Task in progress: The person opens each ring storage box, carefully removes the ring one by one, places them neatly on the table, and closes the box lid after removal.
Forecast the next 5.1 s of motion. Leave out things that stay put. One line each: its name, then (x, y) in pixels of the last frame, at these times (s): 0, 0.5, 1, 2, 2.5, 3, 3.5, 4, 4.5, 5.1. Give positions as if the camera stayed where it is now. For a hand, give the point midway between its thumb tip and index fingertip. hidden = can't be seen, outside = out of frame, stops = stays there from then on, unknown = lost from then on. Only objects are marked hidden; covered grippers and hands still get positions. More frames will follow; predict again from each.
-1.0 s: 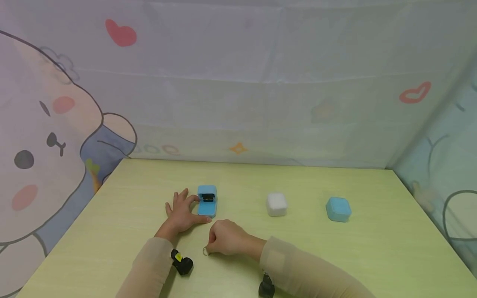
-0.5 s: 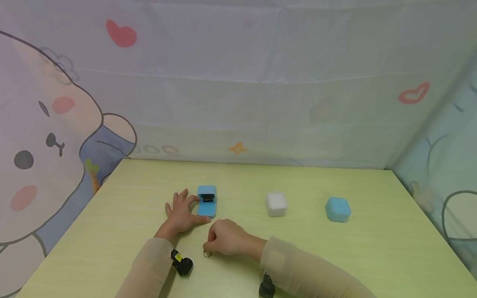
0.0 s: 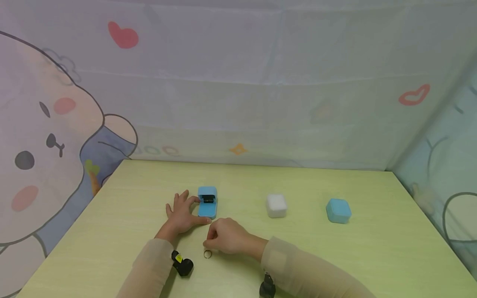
right hand: (207, 239) (207, 236) (208, 229) (210, 219) (212, 215) (213, 208) (215, 200) (216, 195) (219, 189) (216, 185)

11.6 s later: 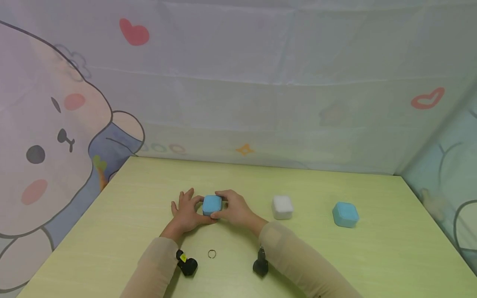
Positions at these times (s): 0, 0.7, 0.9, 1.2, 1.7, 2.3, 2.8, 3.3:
left hand: (211, 207) (210, 207) (210, 206) (211, 206) (211, 205) (209, 199) (207, 197) (213, 196)
right hand: (213, 200) (212, 200) (212, 200) (213, 201) (216, 200) (217, 200) (220, 199) (226, 196)

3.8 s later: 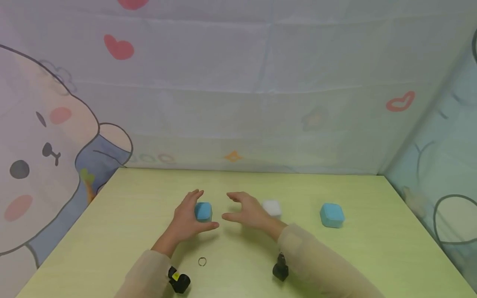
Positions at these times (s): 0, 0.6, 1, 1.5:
right hand: (224, 200) (232, 199) (239, 199) (246, 198)

